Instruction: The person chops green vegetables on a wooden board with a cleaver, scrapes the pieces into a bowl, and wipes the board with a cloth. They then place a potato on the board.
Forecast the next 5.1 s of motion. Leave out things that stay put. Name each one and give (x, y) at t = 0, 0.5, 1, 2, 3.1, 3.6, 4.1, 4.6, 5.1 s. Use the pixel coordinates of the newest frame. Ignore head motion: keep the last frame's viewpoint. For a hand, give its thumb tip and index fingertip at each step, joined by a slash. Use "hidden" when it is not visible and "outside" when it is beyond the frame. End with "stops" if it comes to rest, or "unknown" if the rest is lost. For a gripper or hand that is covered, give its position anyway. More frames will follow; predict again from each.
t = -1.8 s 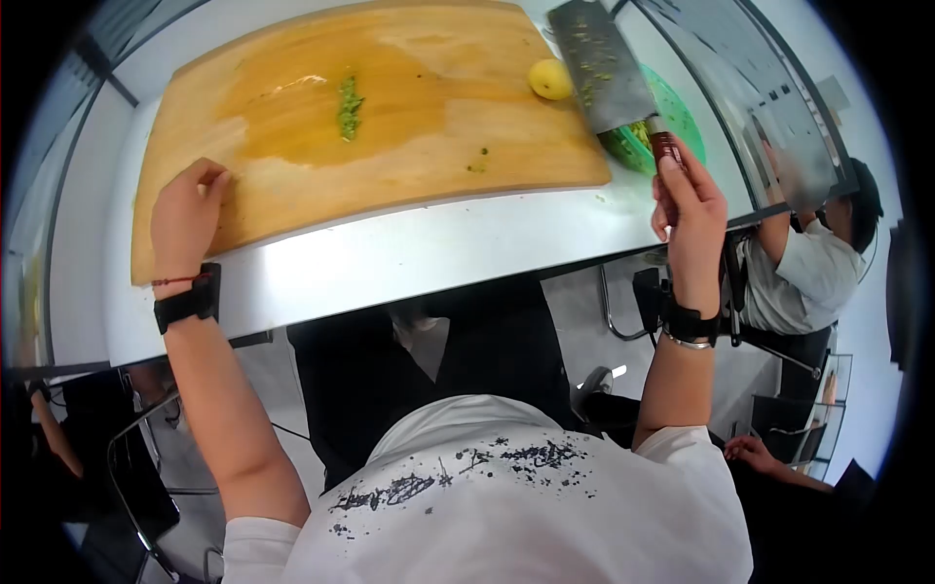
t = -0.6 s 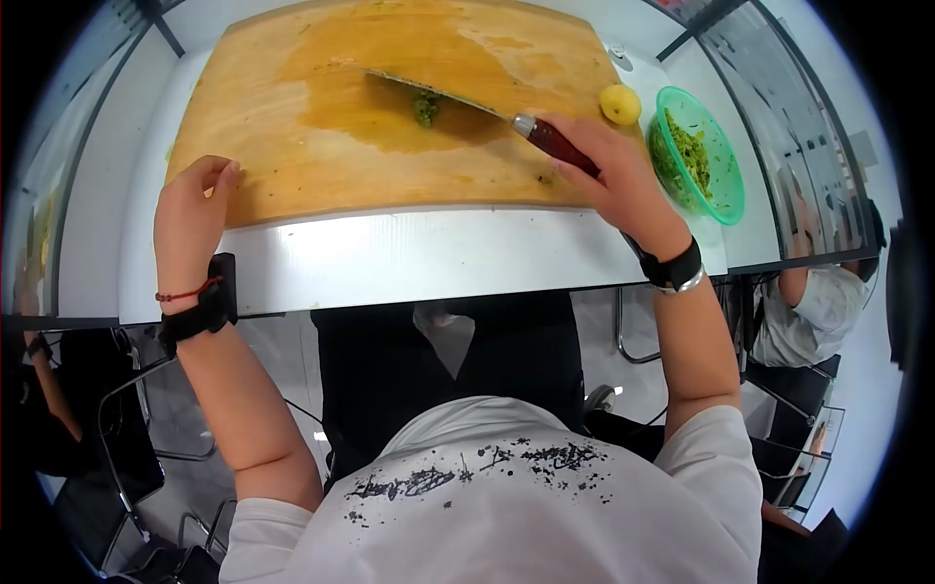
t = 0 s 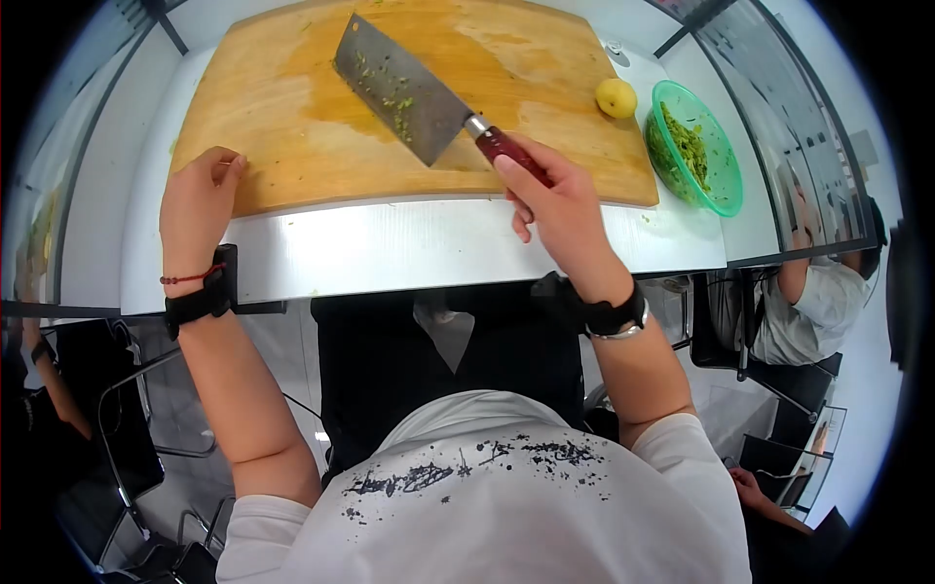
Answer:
cleaver with red handle: (415, 98) (486, 98) (549, 112) (447, 111) (736, 154) (737, 131) (475, 51) (422, 91) (403, 73)
small pile of chopped greens: (434, 104) (449, 102) (463, 99) (411, 99) (694, 146) hidden hidden hidden hidden
right hand: (499, 163)/(490, 145) (563, 154)/(549, 160) (609, 183)/(589, 186) (474, 190)/(477, 179) (746, 220)/(761, 205) (747, 203)/(763, 189) (536, 115)/(536, 71) (507, 158)/(485, 108) (473, 143)/(471, 112)

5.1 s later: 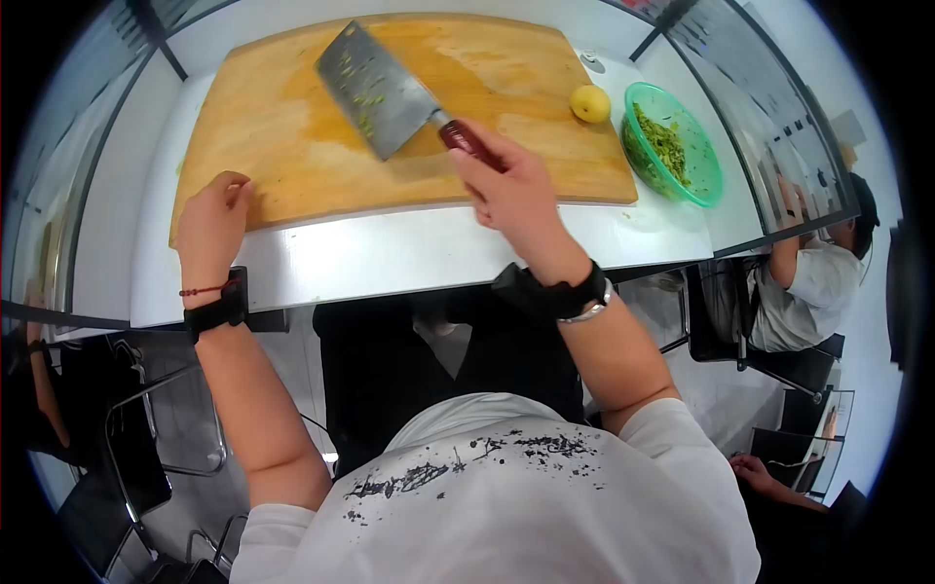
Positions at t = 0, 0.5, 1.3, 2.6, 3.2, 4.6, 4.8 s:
cleaver with red handle: (389, 96) (398, 111) (528, 113) (576, 67) (713, 139) (395, 104) (438, 91)
right hand: (453, 154)/(451, 127) (451, 163)/(453, 141) (567, 172)/(566, 155) (651, 153)/(632, 154) (729, 207)/(740, 189) (475, 139)/(473, 122) (513, 132)/(511, 119)

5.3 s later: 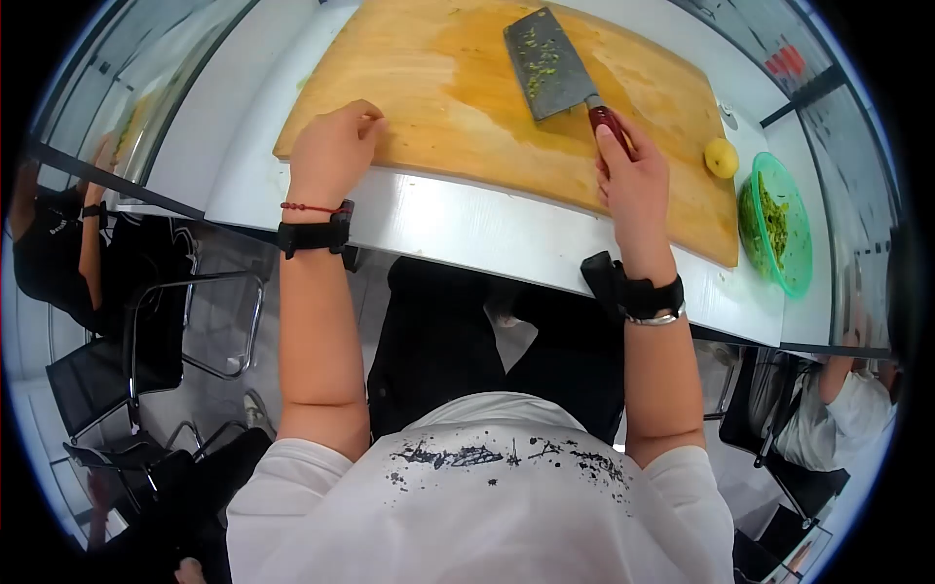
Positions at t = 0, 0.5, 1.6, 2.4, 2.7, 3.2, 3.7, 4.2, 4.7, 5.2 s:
cleaver with red handle: (555, 73) (616, 104) (664, 130) (708, 160) (708, 164) (741, 192) (754, 193) (779, 197) (780, 202) (776, 206)
crumpled beige cloth: hidden hidden (362, 55) (372, 48) (472, 58) (540, 72) (579, 87) (669, 152) (681, 157) (659, 111)
left hand: (378, 121)/(373, 121) (378, 123)/(374, 120) (361, 93)/(348, 109) (392, 59)/(382, 39) (501, 89)/(499, 62) (569, 114)/(532, 63) (605, 119)/(594, 85) (697, 196)/(691, 155) (697, 206)/(697, 181) (655, 120)/(657, 115)
right hand: (599, 128)/(599, 117) (659, 176)/(657, 159) (711, 218)/(708, 201) (743, 254)/(738, 235) (739, 259)/(735, 239) (759, 285)/(755, 261) (768, 281)/(762, 258) (795, 287)/(789, 263) stops

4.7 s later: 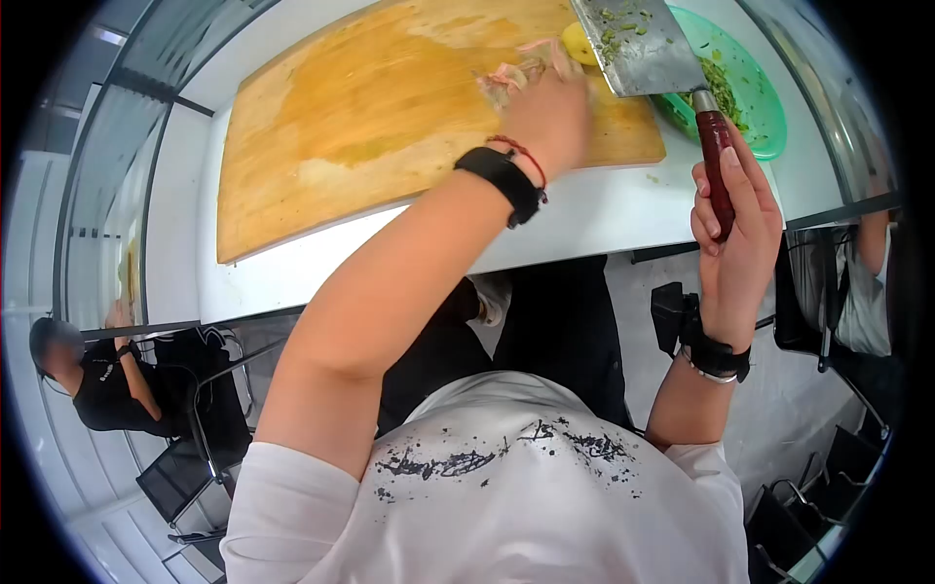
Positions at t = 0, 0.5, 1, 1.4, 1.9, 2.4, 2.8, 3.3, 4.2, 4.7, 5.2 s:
cleaver with red handle: (644, 48) (643, 57) (632, 46) (653, 34) (633, 38) (629, 49) (623, 46) (623, 49) (603, 48) (410, 94) (413, 92)
crumpled beige cloth: (532, 73) (417, 66) (481, 100) (561, 72) (267, 70) (298, 86) (416, 41) (365, 117) (226, 151) (201, 175) (219, 154)
left hand: (579, 114)/(569, 86) (413, 78)/(422, 68) (551, 123)/(545, 98) (566, 87)/(562, 67) (275, 61)/(272, 54) (322, 107)/(318, 94) (466, 65)/(465, 50) (354, 179)/(383, 142) (224, 151)/(222, 138) (264, 184)/(266, 163) (241, 163)/(230, 152)
right hand: (732, 152)/(717, 121) (727, 160)/(714, 127) (724, 156)/(710, 125) (753, 164)/(738, 130) (738, 167)/(727, 134) (724, 164)/(714, 137) (721, 163)/(712, 134) (725, 170)/(714, 140) (697, 158)/(697, 127) (491, 142)/(502, 110) (501, 132)/(499, 114)

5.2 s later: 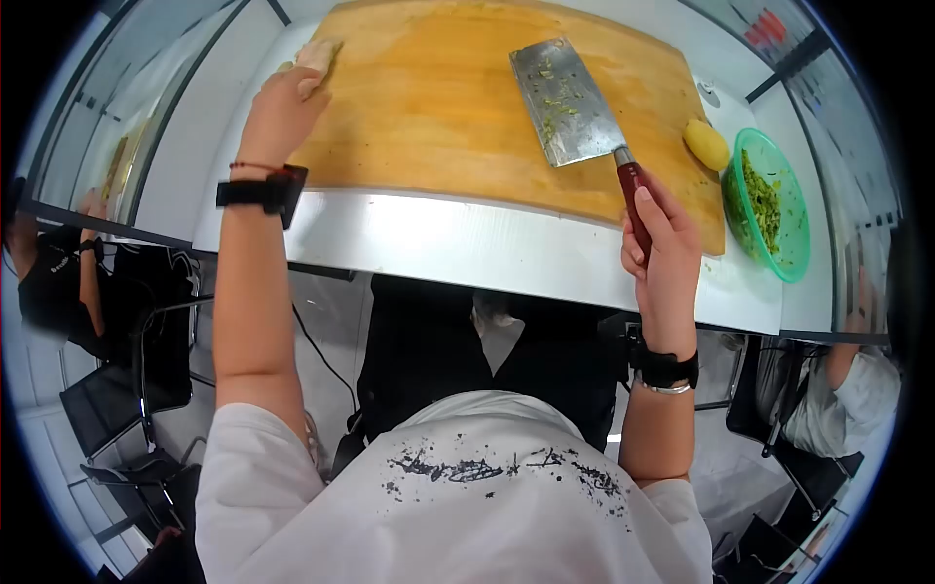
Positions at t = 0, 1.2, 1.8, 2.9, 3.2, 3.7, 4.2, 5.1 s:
cleaver with red handle: (571, 112) (803, 234) (814, 261) (805, 233) (798, 247) (789, 246) (776, 246) (771, 185)
crumpled beige cloth: (311, 64) (816, 175) (829, 236) (831, 200) (823, 236) (836, 235) (778, 159) (286, 60)
left hand: (326, 87)/(316, 70) (797, 131)/(796, 126) (808, 235)/(813, 227) (819, 145)/(815, 137) (800, 209)/(787, 203) (836, 198)/(821, 191) (772, 117)/(765, 108) (271, 55)/(272, 41)
right hand: (640, 191)/(631, 170) (802, 323)/(796, 297) (808, 315)/(805, 294) (783, 327)/(810, 294) (779, 327)/(800, 295) (773, 333)/(793, 307) (772, 359)/(788, 328) (777, 310)/(794, 289)

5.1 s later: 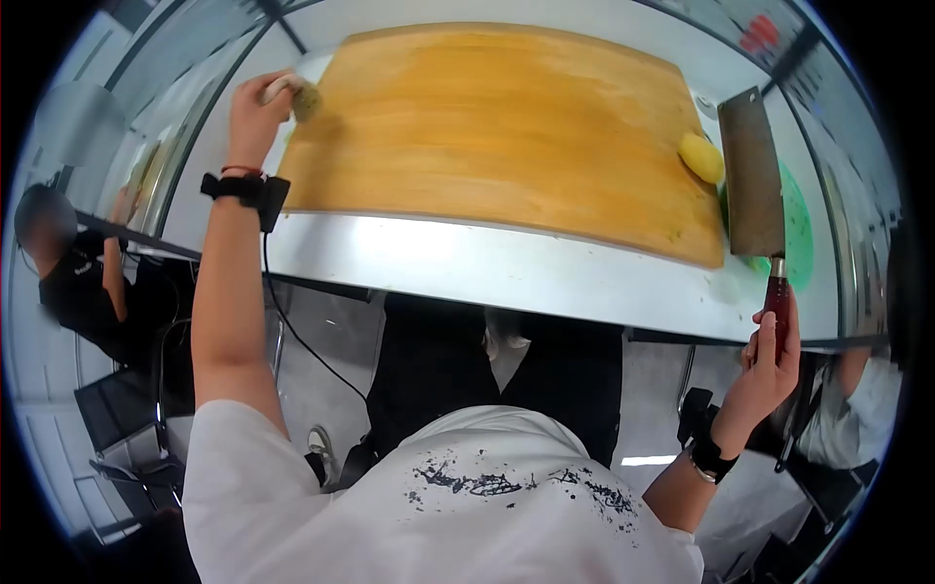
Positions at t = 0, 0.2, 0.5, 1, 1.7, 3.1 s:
cleaver with red handle: (755, 187) (735, 180) (742, 184) (746, 185) (760, 198) (708, 181)
crumpled beige cloth: (297, 96) (295, 84) (316, 84) (287, 104) (287, 104) hidden
peeled yellow potato: (701, 158) (701, 158) (701, 158) (701, 158) (701, 158) (570, 129)
left hand: (284, 91)/(285, 77) (288, 79)/(285, 61) (325, 99)/(316, 84) (525, 111)/(537, 102) (655, 100)/(646, 72) (554, 144)/(559, 103)
right hand: (770, 314)/(788, 290) (760, 307)/(777, 281) (766, 310)/(784, 283) (764, 307)/(779, 282) (765, 316)/(783, 294) (721, 294)/(742, 266)

